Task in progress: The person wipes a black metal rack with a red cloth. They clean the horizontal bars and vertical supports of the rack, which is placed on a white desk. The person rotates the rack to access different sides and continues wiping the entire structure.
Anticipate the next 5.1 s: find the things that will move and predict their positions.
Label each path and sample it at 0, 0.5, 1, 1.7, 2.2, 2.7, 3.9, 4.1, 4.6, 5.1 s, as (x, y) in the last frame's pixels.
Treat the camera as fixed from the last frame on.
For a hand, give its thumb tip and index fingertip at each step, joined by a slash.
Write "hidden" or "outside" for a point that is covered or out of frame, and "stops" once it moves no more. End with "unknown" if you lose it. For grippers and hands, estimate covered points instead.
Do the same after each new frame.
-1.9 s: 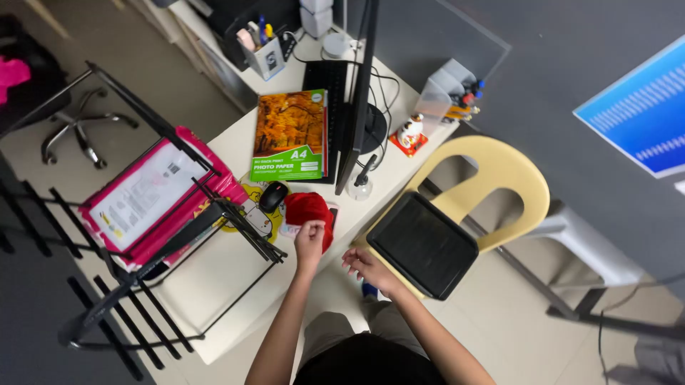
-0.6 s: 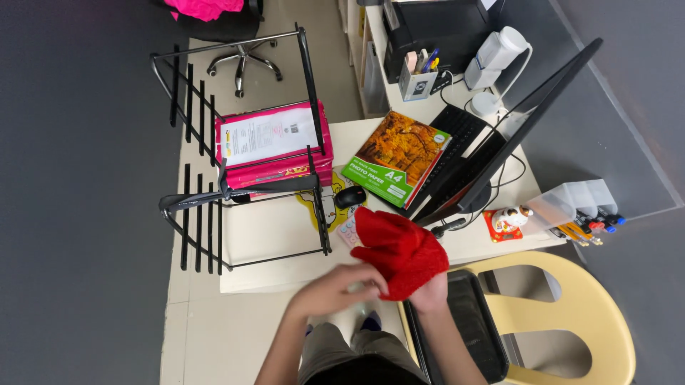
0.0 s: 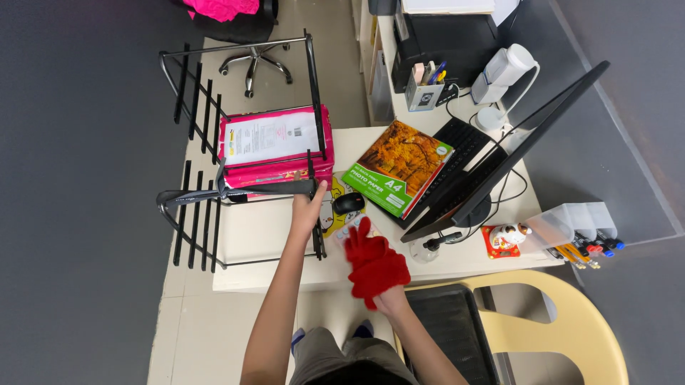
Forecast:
red cloth: (375, 265) (326, 265) (287, 249) (264, 226) (290, 262) (280, 273) (308, 269) (321, 272) (305, 256) (310, 250)
black metal rack: (244, 163) (251, 172) (246, 179) (254, 176) (228, 176) (229, 175) (256, 163) (260, 159) stops
left hand: (325, 182)/(299, 171) (297, 212)/(297, 188) (196, 201)/(239, 185) (185, 207)/(232, 199) (171, 204)/(215, 184) (176, 198)/(211, 178) (200, 199)/(235, 179) (203, 198)/(233, 178) (243, 242)/(266, 251) (299, 280)/(299, 262)
right hand: (370, 266)/(367, 254) (307, 264)/(316, 238) (248, 255)/(249, 222) (221, 245)/(227, 215) (272, 282)/(273, 260) (246, 299)/(247, 279) (338, 282)/(323, 274) (353, 284)/(342, 279) (324, 284)/(318, 263) (311, 304)/(307, 302)

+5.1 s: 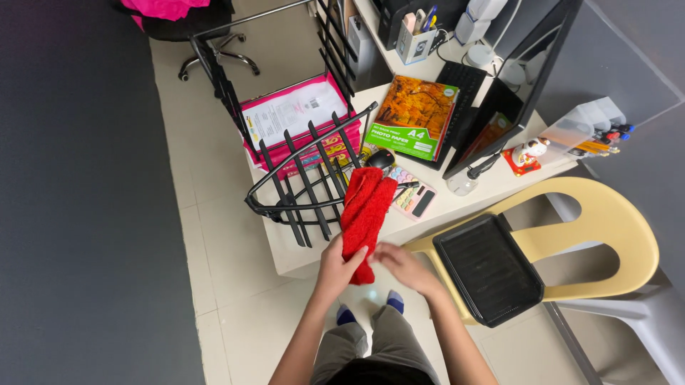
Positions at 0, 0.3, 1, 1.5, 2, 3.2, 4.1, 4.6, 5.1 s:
red cloth: (366, 217) (364, 214) (418, 231) (513, 230) (544, 241) (513, 243) (515, 271) (479, 274) (464, 276)
left hand: (364, 248)/(357, 232) (365, 241)/(356, 221) (411, 232)/(397, 194) (437, 207)/(429, 208) (476, 231)/(485, 199) (455, 218)/(464, 205) (517, 260)/(511, 237) (464, 247)/(464, 236) (427, 270)/(434, 271)
right hand: (377, 268)/(372, 267) (382, 224)/(372, 218) (448, 242)/(416, 226) (590, 226)/(594, 240) (625, 230)/(635, 215) (579, 252)/(586, 240) (546, 269)/(529, 256) (507, 258)/(507, 250) (458, 270)/(456, 260)

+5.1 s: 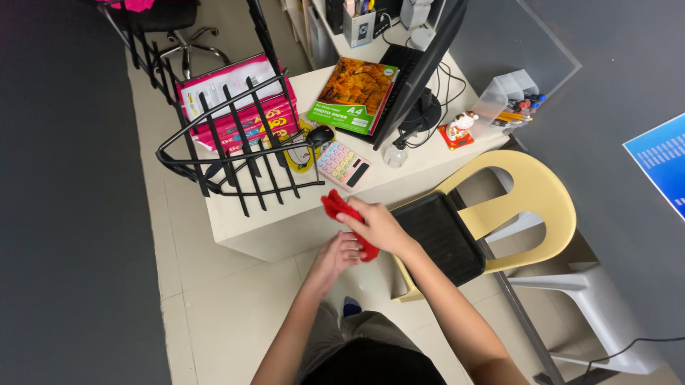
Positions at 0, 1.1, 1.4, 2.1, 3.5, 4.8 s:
red cloth: (349, 224) (334, 226) (312, 193) (213, 159) (288, 169) (208, 156)
black metal rack: (230, 109) (230, 109) (230, 109) (251, 115) (240, 113) (249, 115)
left hand: (342, 232)/(353, 235) (327, 227)/(329, 211) (336, 222)/(316, 176) (203, 172)/(223, 163) (220, 163)/(228, 162) (210, 172)/(218, 166)
right hand: (340, 217)/(345, 211) (345, 206)/(349, 184) (354, 189)/(328, 183) (202, 177)/(189, 147) (298, 190)/(280, 164) (223, 172)/(203, 145)

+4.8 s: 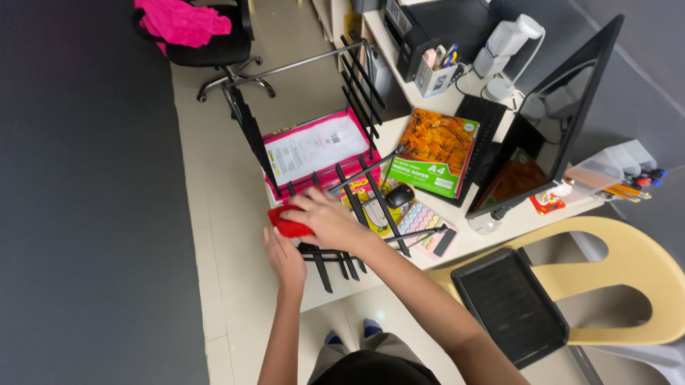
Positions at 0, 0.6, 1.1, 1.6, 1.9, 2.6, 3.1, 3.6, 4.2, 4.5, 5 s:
red cloth: (290, 220) (305, 220) (330, 193) (279, 215) (281, 220) (292, 220) (323, 195) (356, 165) (306, 184) (296, 216) (345, 207)
left hand: (279, 228)/(285, 219) (289, 229)/(289, 229) (294, 228)/(292, 237) (290, 231)/(291, 232) (289, 233)/(291, 225) (285, 232)/(282, 228) (315, 229)/(302, 228) (312, 231)/(300, 234) (294, 230)/(294, 230) (286, 233)/(286, 230) (270, 230)/(280, 226)
right hand: (305, 236)/(287, 209) (316, 239)/(306, 214) (334, 206)/(321, 184) (292, 218)/(266, 195) (303, 217)/(273, 208) (311, 225)/(285, 219) (349, 200)/(320, 193) (371, 173)/(353, 157) (324, 190)/(298, 180) (320, 215)/(290, 210) (369, 216)/(338, 203)

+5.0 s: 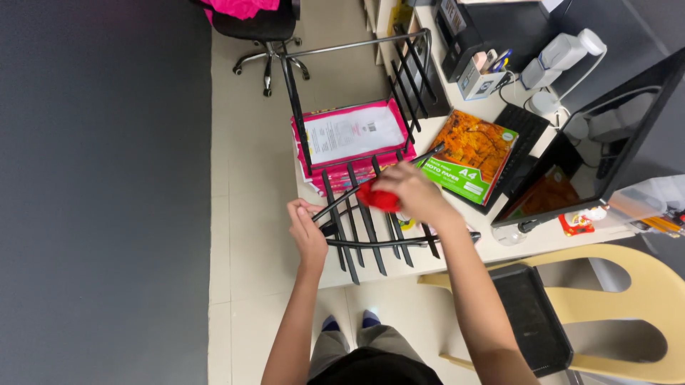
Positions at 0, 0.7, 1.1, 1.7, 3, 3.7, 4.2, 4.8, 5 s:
red cloth: (378, 196) (400, 187) (382, 190) (410, 225) (347, 225) (388, 220) (409, 200) (396, 188) (407, 210)
black metal rack: (362, 155) (362, 155) (363, 155) (367, 150) (363, 150) (363, 148) (361, 145) stops
left hand: (300, 207)/(309, 205) (303, 200)/(306, 201) (304, 199)/(311, 200) (298, 196)/(309, 202) (297, 196)/(309, 197) (352, 204)/(337, 178) (344, 200)/(333, 177) (332, 190)/(334, 174) (320, 193)/(320, 179)
right hand: (400, 209)/(372, 191) (409, 201)/(395, 180) (393, 203)/(373, 185) (429, 240)/(405, 219) (361, 229)/(345, 207) (406, 233)/(387, 212) (420, 206)/(406, 185) (409, 202)/(393, 180) (420, 223)/(401, 203)

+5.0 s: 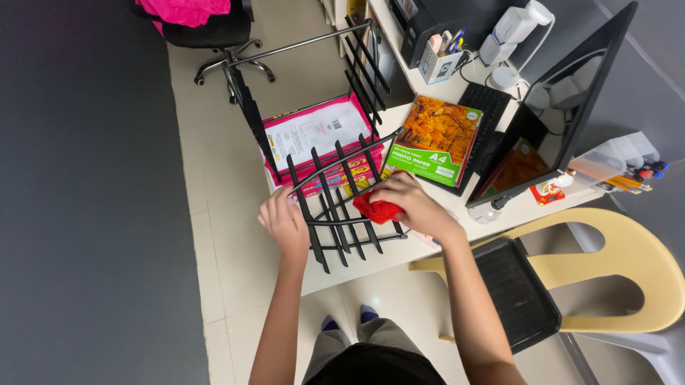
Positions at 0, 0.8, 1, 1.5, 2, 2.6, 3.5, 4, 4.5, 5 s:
red cloth: (378, 207) (339, 186) (313, 238) (317, 228) (342, 224) (380, 226) (400, 216) (332, 233) (333, 223) (374, 203)
left hand: (290, 201)/(289, 187) (286, 206)/(292, 197) (287, 200)/(294, 196) (287, 199)/(293, 195) (307, 203)/(308, 192) (326, 205)/(322, 189) (318, 203)/(321, 190) (295, 201)/(325, 190) (294, 198)/(324, 193) (351, 232)/(344, 187)
right hand: (393, 218)/(370, 201) (352, 196)/(337, 174) (332, 246)/(309, 231) (341, 243)/(315, 224) (366, 239)/(338, 220) (396, 242)/(379, 221) (411, 227)/(400, 202) (339, 239)/(324, 223) (344, 240)/(338, 208) (402, 188)/(386, 179)

